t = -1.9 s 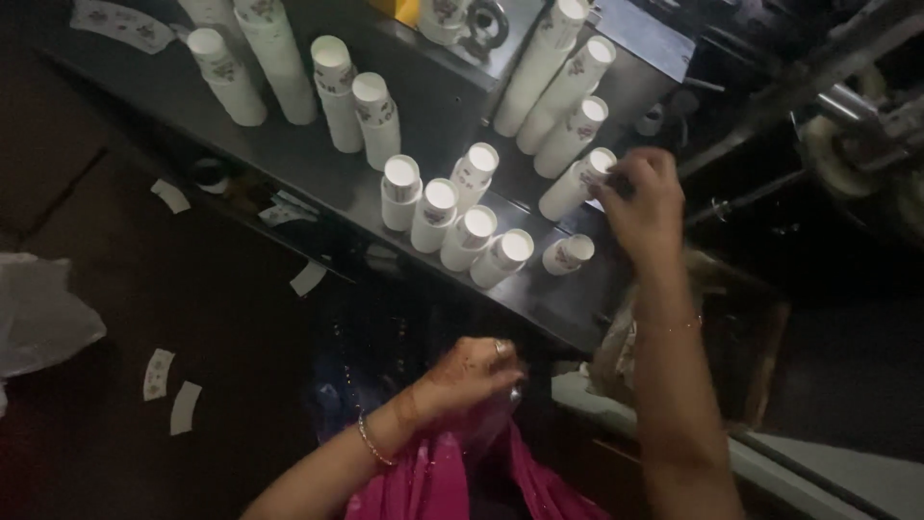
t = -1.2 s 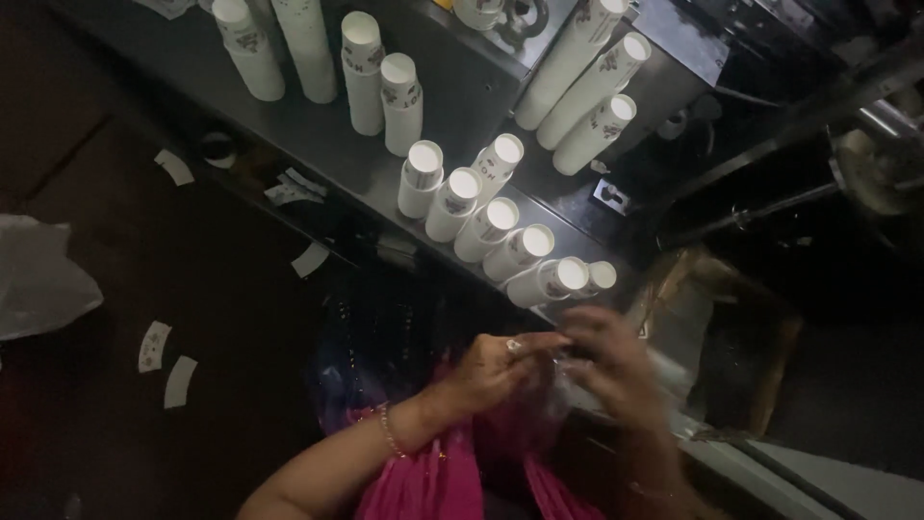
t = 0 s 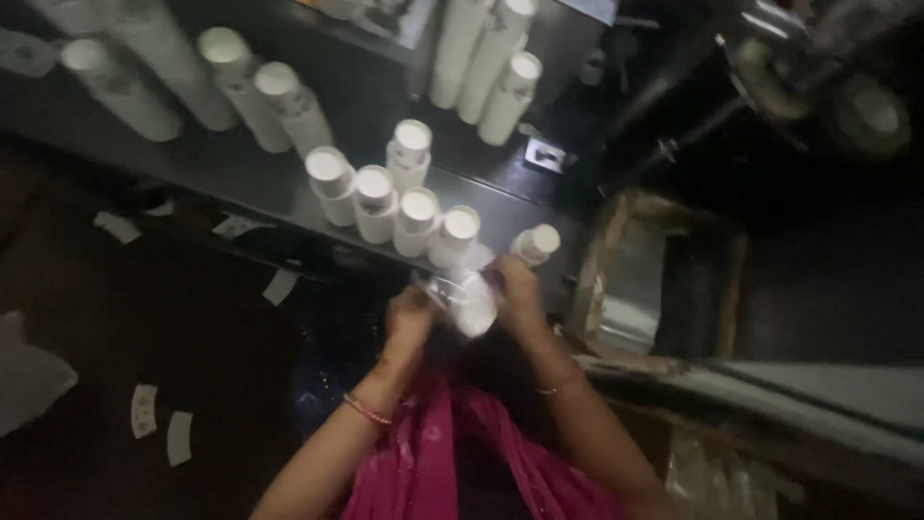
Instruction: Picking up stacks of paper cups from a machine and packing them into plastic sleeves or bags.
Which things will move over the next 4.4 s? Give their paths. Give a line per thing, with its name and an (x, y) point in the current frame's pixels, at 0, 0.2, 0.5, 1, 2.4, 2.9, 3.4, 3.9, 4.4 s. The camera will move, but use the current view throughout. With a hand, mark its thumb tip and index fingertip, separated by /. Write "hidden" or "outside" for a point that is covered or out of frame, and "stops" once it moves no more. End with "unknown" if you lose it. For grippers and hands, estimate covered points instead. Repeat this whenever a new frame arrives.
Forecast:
stack of white paper cups: (471, 302) (476, 345) (482, 381) (696, 494) hidden hidden hidden hidden hidden
clear plastic sleeve: (459, 296) (467, 348) (487, 370) (693, 486) hidden hidden hidden hidden hidden
stack of white paper cups: (508, 98) (508, 98) (508, 98) (508, 98) (508, 98) (485, 235) (485, 249) stops
clear plastic sleeve: hidden hidden hidden hidden (506, 398) (475, 347) (462, 311) (495, 362) (489, 347)
left hand: (442, 293)/(442, 282) (448, 294)/(449, 283) (492, 346)/(499, 325) (531, 299)/(529, 294) (485, 340)/(475, 339) (459, 335)/(463, 334) (449, 299)/(462, 290) (474, 328)/(490, 305) (485, 350)/(474, 349)
right hand: (491, 273)/(495, 266) (487, 282)/(485, 277) (531, 315)/(531, 310) (660, 425)/(660, 417) (518, 113)/(528, 101) (498, 245)/(504, 210) (545, 289)/(550, 282) (484, 345)/(485, 336) (486, 322)/(492, 324)

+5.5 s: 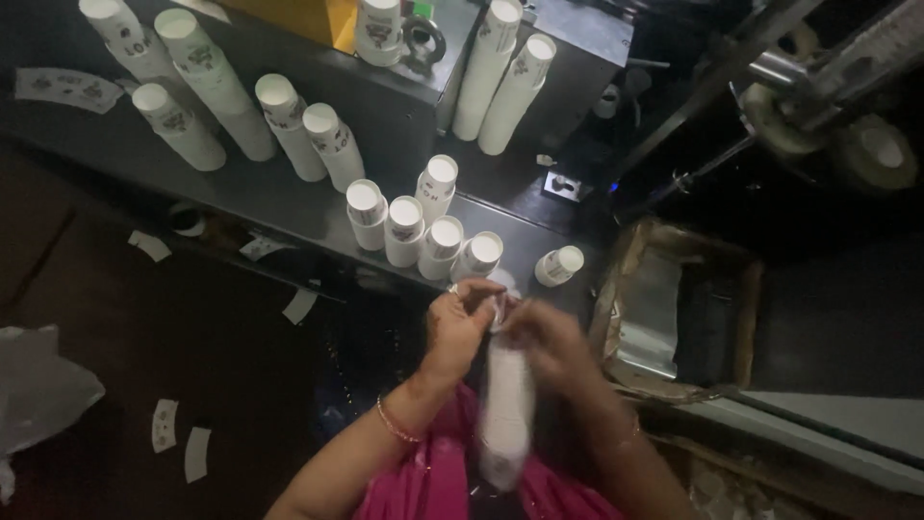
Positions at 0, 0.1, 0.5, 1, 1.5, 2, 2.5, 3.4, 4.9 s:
stack of white paper cups: (507, 404) (515, 415) (499, 425) hidden hidden hidden hidden hidden hidden
clear plastic sleeve: (505, 387) (513, 396) (507, 416) hidden hidden hidden hidden hidden hidden
stack of white paper cups: (476, 259) (476, 259) (476, 259) (476, 259) (476, 259) (476, 259) (476, 259) (498, 274) hidden
clear plastic sleeve: hidden hidden hidden hidden (639, 299) (581, 372) (595, 389) (518, 250) hidden
left hand: (500, 304)/(501, 294) (509, 316)/(516, 305) (544, 392)/(543, 368) (534, 362)/(537, 355) (534, 330)/(536, 328) (559, 350)/(559, 345) (517, 368)/(530, 367) (467, 289)/(471, 284) (533, 258)/(532, 253)
right hand: (513, 331)/(509, 327) (515, 353)/(515, 341) (543, 424)/(542, 395) (641, 309)/(644, 301) (644, 325)/(646, 327) (586, 359)/(572, 346) (540, 362)/(551, 366) (505, 282)/(499, 276) outside/(895, 254)

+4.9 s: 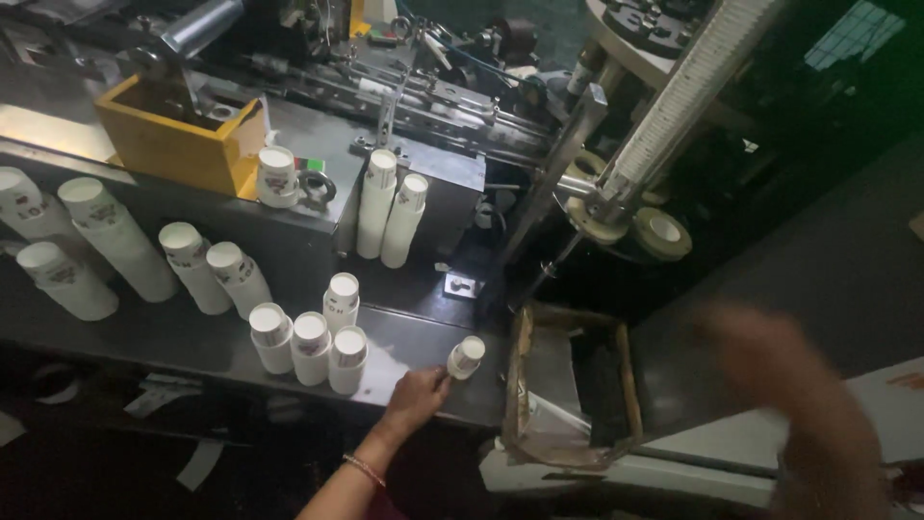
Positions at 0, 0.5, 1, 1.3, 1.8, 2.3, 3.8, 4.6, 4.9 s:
long stack of white paper cups: hidden hidden hidden (428, 394) (444, 348) (445, 354) (387, 371) stops
stack of white paper cups: hidden hidden hidden hidden hidden hidden (452, 319) (425, 371) (417, 375)
left hand: (452, 381)/(452, 376) (451, 388)/(448, 384) (445, 371)/(447, 367) (331, 349)/(371, 331) (435, 402)/(413, 375) (408, 400)/(404, 401) (398, 403)/(407, 381) (407, 411)/(414, 387) (418, 414)/(428, 387)

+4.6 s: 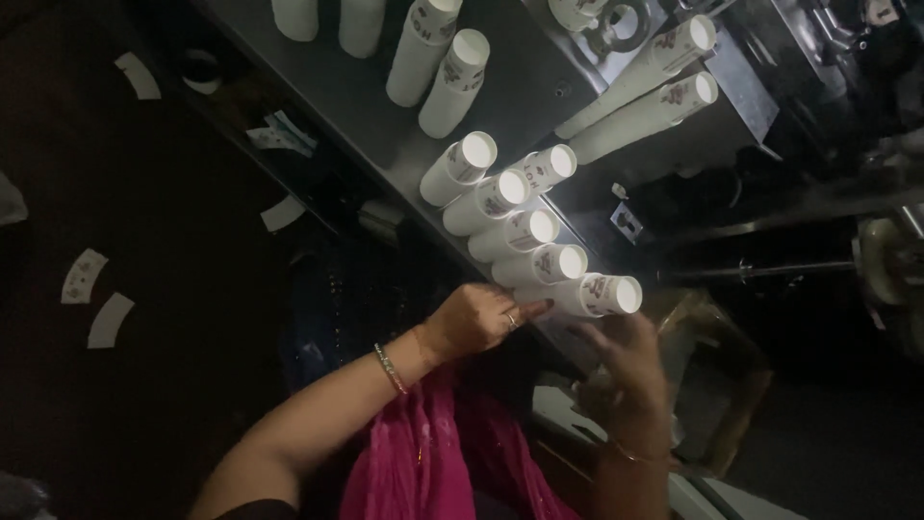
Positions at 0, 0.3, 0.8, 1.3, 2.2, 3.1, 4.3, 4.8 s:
stack of white paper cups: (580, 296) (583, 303) (596, 274) stops
tall stack of white paper cups: (642, 120) (642, 120) (642, 120) (653, 107) (666, 329) (602, 329) (663, 361) (708, 413)
left hand: (524, 313)/(550, 298) (533, 321)/(563, 307) (534, 323)/(544, 312) (547, 298)/(537, 297) (631, 356)/(628, 301) (574, 351)/(593, 306) (546, 288)/(556, 311) (556, 360)/(562, 351)
right hand: (575, 322)/(582, 294) (585, 325)/(604, 286) (680, 264)/(704, 242) (680, 90)/(718, 78) (648, 335)/(685, 313) (653, 318)/(686, 298) (566, 369)/(586, 335) (587, 386)/(622, 348)

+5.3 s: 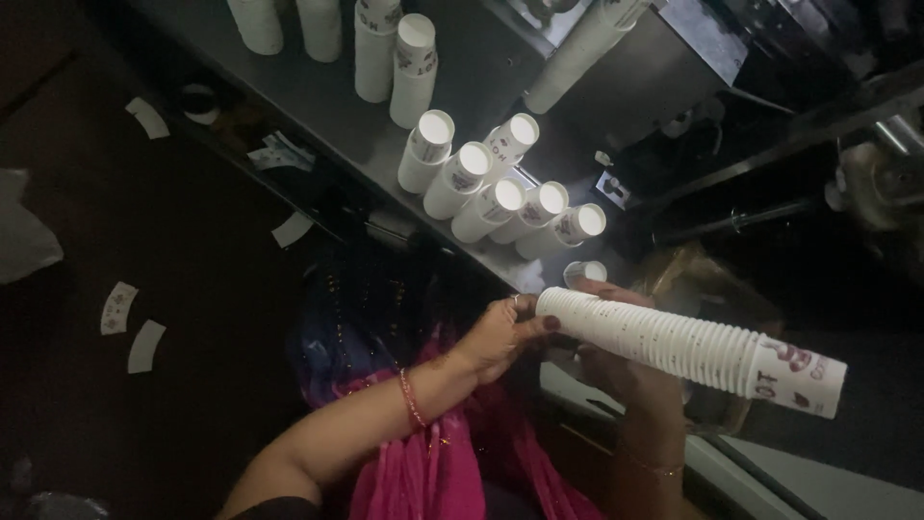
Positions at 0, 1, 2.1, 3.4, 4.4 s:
tall stack of white paper cups: (690, 348) (692, 322) (575, 277) (575, 257) (520, 258)
left hand: (552, 324)/(558, 314) (545, 306)/(546, 308) (508, 298)/(500, 277) (529, 275)/(523, 282) (382, 114)/(364, 91)
right hand: (580, 339)/(603, 294) (580, 312)/(603, 283) (557, 299)/(583, 252) (548, 277)/(565, 234) (561, 328)/(564, 299)

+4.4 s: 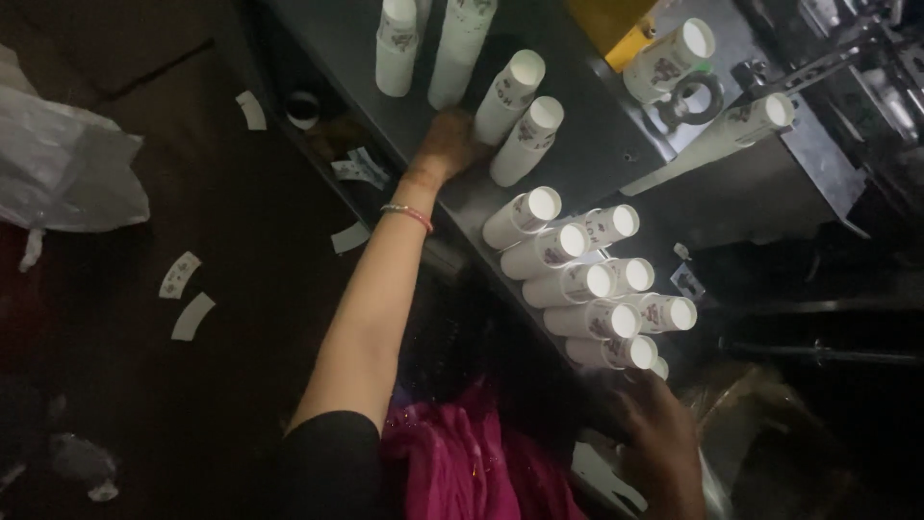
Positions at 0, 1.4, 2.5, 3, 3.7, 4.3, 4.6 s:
stack of white paper cups: (507, 98) (710, 376) (672, 317) stops
stack of white paper cups: (609, 351) (622, 352) (628, 374) (620, 358) (621, 355) (603, 333) (603, 333)
left hand: (491, 147)/(480, 122) (591, 359)/(581, 352) (589, 363)/(586, 357) (582, 361)/(572, 358) (604, 368)/(587, 368) (586, 389)/(585, 398) (582, 393)/(584, 401)
right hand: (617, 397)/(625, 367) (628, 374)/(647, 353) (589, 388)/(603, 366) (591, 372)/(603, 348) (628, 375)/(652, 341) (616, 439)/(637, 396) (613, 437)/(645, 401)

